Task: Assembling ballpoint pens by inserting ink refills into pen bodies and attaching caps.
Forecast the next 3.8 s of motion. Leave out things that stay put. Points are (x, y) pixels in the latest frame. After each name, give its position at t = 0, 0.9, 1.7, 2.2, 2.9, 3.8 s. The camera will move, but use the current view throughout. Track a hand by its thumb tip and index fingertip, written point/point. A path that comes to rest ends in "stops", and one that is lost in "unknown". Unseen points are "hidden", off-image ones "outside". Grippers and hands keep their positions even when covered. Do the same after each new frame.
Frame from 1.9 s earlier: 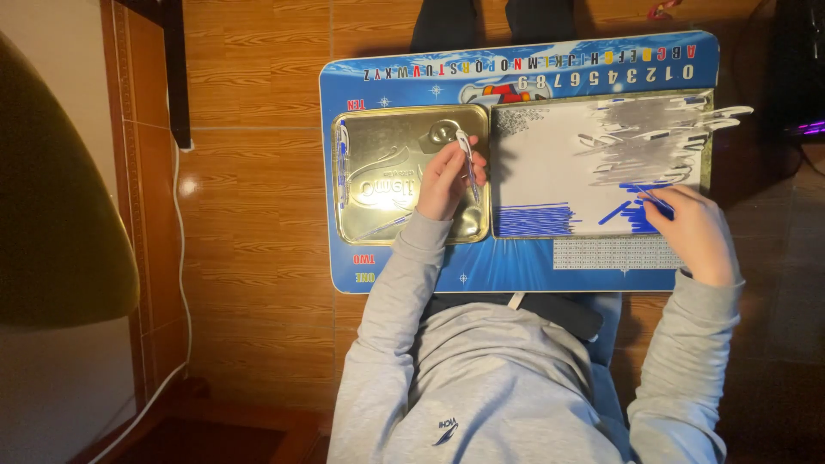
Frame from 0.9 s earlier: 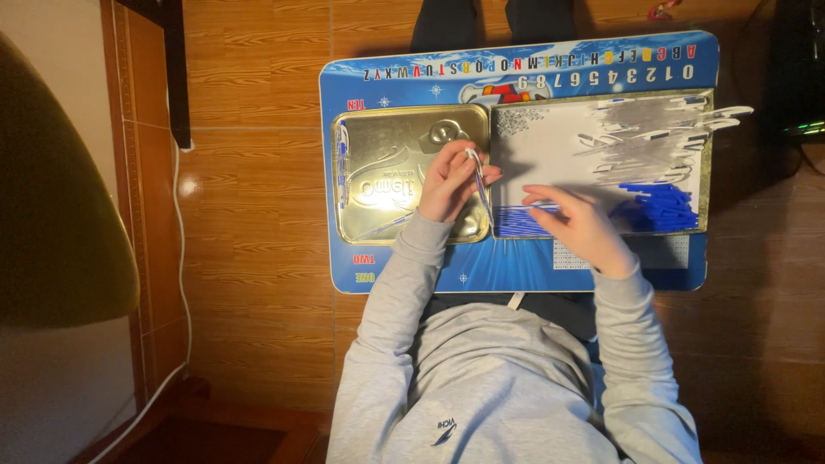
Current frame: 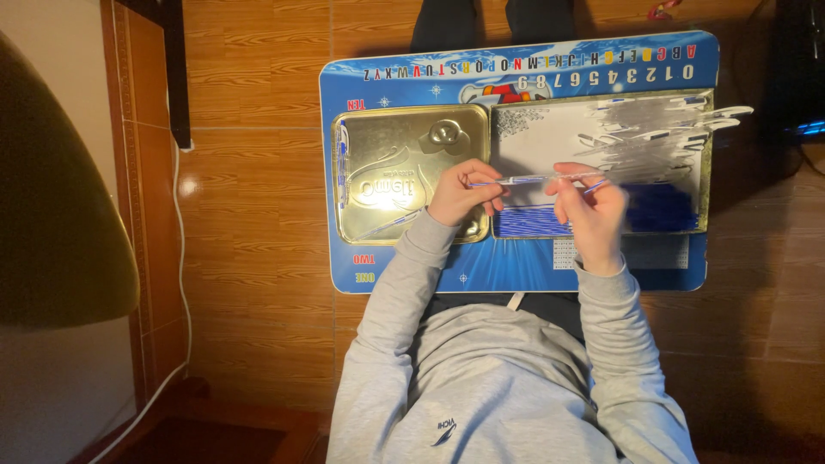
clear pen barrel with white clip: (548, 178) (619, 154) (576, 166) stops
blue ink refill: (594, 188) (634, 164) (620, 166) (604, 170) (746, 174) (622, 175)
right hand: (561, 182)/(557, 169) (627, 163)/(624, 145) (620, 172)/(615, 156) (611, 178)/(606, 164) (714, 167)/(728, 157) (599, 172)/(593, 165)

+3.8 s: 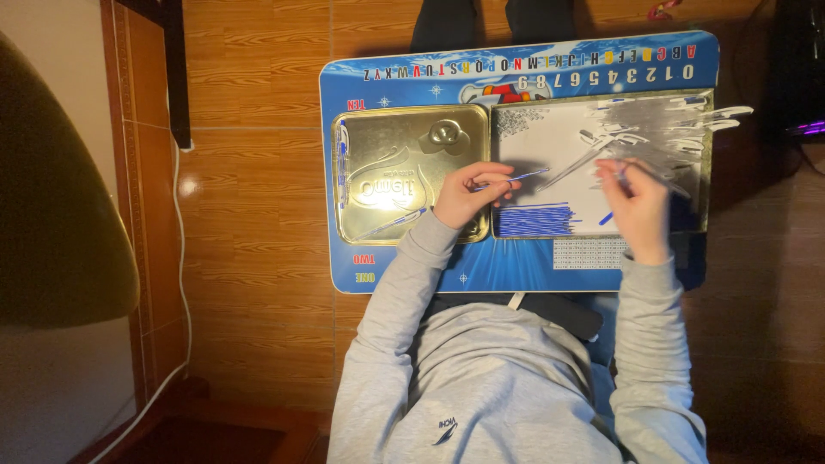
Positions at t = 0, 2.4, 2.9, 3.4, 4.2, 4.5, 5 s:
blue ink refill: (509, 179) (547, 183) stops
blue ink refill: (621, 174) hidden hidden hidden (665, 166) stops
clear pen barrel with white clip: (344, 156) (344, 156) (344, 156) (344, 156) (374, 143) (378, 143) (409, 137)
blue pen plunger: hidden hidden hidden hidden (379, 125) (379, 134) (409, 122)
left hand: (505, 187)/(509, 168) (449, 148)/(441, 127) (447, 150)/(437, 127) (432, 146)/(414, 122) (413, 144)/(403, 124) (404, 147)/(395, 125) (419, 146)/(410, 126)

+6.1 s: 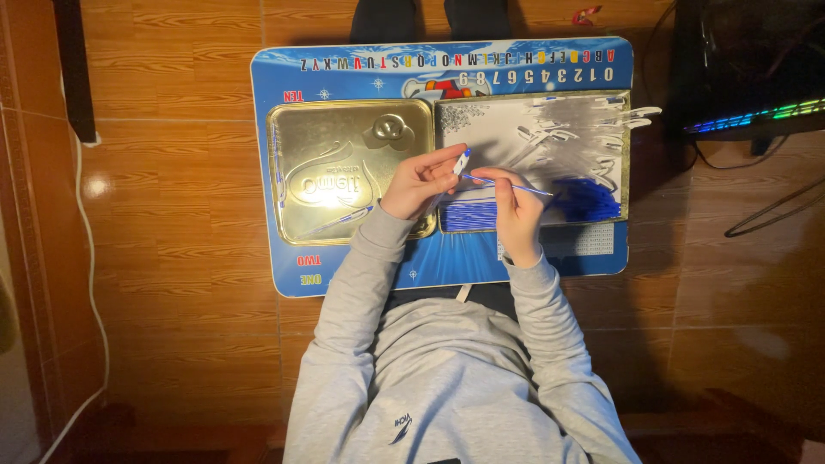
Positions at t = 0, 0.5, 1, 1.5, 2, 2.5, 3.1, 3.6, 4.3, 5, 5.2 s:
blue ink refill: (511, 184) (497, 193) (488, 193) (484, 191) (508, 178) (523, 169) (584, 161) (584, 192) (601, 194) (551, 195) (513, 184)
clear pen barrel with white clip: (458, 169) (451, 181) (449, 171) (449, 164) (459, 173) (474, 173) (455, 178) (410, 152) (425, 163) (457, 159) (467, 167)
blue pen plunger: (467, 152) (443, 146) (427, 142) (433, 150) (456, 167) (503, 166) (541, 165) (567, 183) (587, 188) hidden hidden
left hand: (455, 181)/(458, 150) (448, 172)/(449, 154) (442, 162)/(437, 148) (453, 171)/(440, 151) (471, 186)/(464, 171) (483, 182)/(476, 170) (452, 175)/(467, 172) (401, 139)/(398, 106) (403, 142)/(403, 123) (420, 150)/(418, 142) (434, 157)/(428, 150)
right hand: (499, 176)/(473, 174) (487, 187)/(469, 180) (477, 184)/(461, 177) (476, 180)/(461, 173) (496, 172)/(479, 170) (502, 167)/(493, 158) (560, 155)/(546, 156) (565, 184)/(565, 181) (589, 196)/(588, 191) (532, 190)/(520, 186) (493, 181)/(490, 152)

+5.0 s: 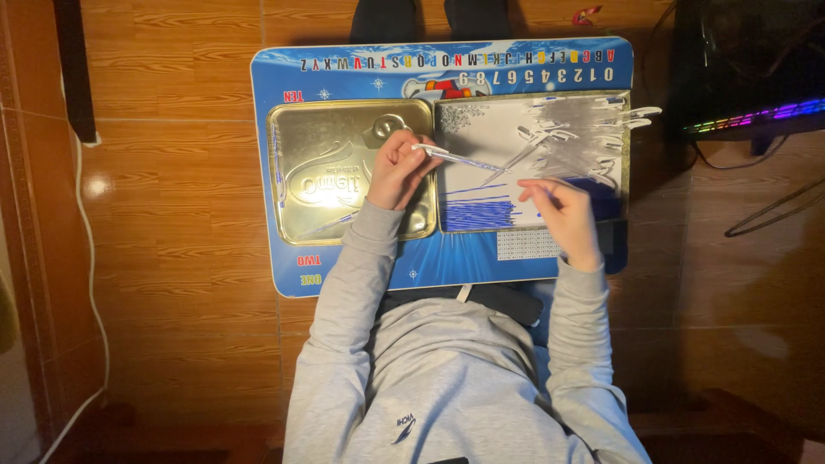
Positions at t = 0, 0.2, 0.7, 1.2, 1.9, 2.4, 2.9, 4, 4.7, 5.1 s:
blue ink refill: (550, 195) (513, 184) (547, 168) (643, 168) (581, 157) (577, 155) (581, 153) (458, 128) (471, 129) (492, 163)
clear pen barrel with white clip: (458, 159) (469, 166) (503, 159) (600, 156) (589, 143) (587, 141) (582, 140) hidden hidden hidden
blue ink refill: hidden hidden (440, 165) (447, 154) (439, 147) (439, 147) (448, 152) (461, 162) (453, 151) (466, 158)
left hand: (420, 150)/(418, 142) (434, 157)/(428, 150) (446, 169)/(447, 156) (437, 161)/(442, 149) (426, 154)/(434, 143) (427, 154)/(435, 142) (442, 165)/(446, 146) (453, 172)/(459, 164) (446, 165)/(451, 159) (444, 169)/(447, 161)
right hand: (531, 190)/(520, 186) (492, 181)/(490, 152) (517, 162)/(511, 152) (619, 151)/(608, 145) (577, 152)/(574, 145) (573, 151)/(574, 144) (569, 152)/(577, 144) (440, 132)/(439, 127) (453, 132)/(442, 134) (462, 163)/(455, 157)

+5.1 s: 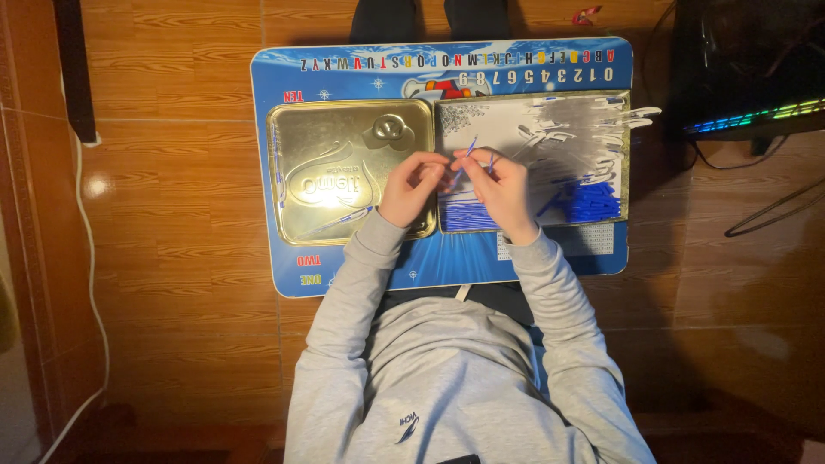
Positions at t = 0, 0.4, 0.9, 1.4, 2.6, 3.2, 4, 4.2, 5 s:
blue ink refill: (491, 162) (473, 192) (478, 201) (488, 195) (490, 193) (490, 193) (491, 191) (491, 191) (506, 176)
blue ink refill: (465, 157) (467, 197) hidden hidden hidden hidden hidden hidden hidden
clear pen barrel with white clip: (280, 178) (280, 178) (280, 178) (280, 178) (280, 178) (280, 178) (310, 153) (371, 133) (438, 135)
blue pen plunger: hidden hidden hidden hidden hidden hidden hidden (368, 108) (399, 150)
left hand: (442, 169)/(446, 160) (406, 149)/(416, 147) (417, 156)/(424, 153) (405, 149)/(397, 130) (383, 213)/(381, 198) (352, 175)/(321, 149) (315, 173)/(303, 146) (370, 141)/(372, 119) (430, 147)/(428, 136)
right hand: (461, 162)/(454, 156) (467, 192)/(468, 189) (470, 204)/(470, 201) (478, 195)/(475, 188) (485, 189)/(479, 186) (485, 190)/(480, 186) (485, 188)/(480, 185) (486, 188)/(480, 184) (505, 174)/(498, 166)

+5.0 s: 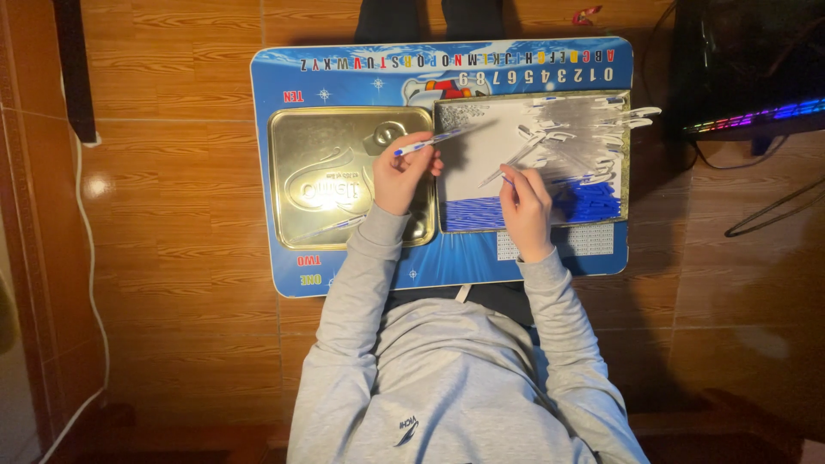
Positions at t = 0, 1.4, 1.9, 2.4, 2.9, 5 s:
blue ink refill: (507, 179) (498, 184) (521, 167) (526, 155) (574, 159) hidden
clear pen barrel with white clip: (438, 138) (456, 170) (462, 160) (476, 161) (470, 167) (422, 156)
blue pen plunger: (398, 152) (452, 163) (470, 148) (491, 150) (520, 157) hidden
left hand: (430, 149)/(428, 138) (465, 183)/(460, 169) (470, 172)/(465, 158) (484, 174)/(474, 161) (463, 172)/(470, 167) (417, 144)/(423, 123)
right hand: (506, 176)/(499, 169) (484, 177)/(468, 173) (520, 156)/(493, 161) (491, 153)/(483, 148) (540, 145)/(528, 144) (799, 242)/(770, 217)

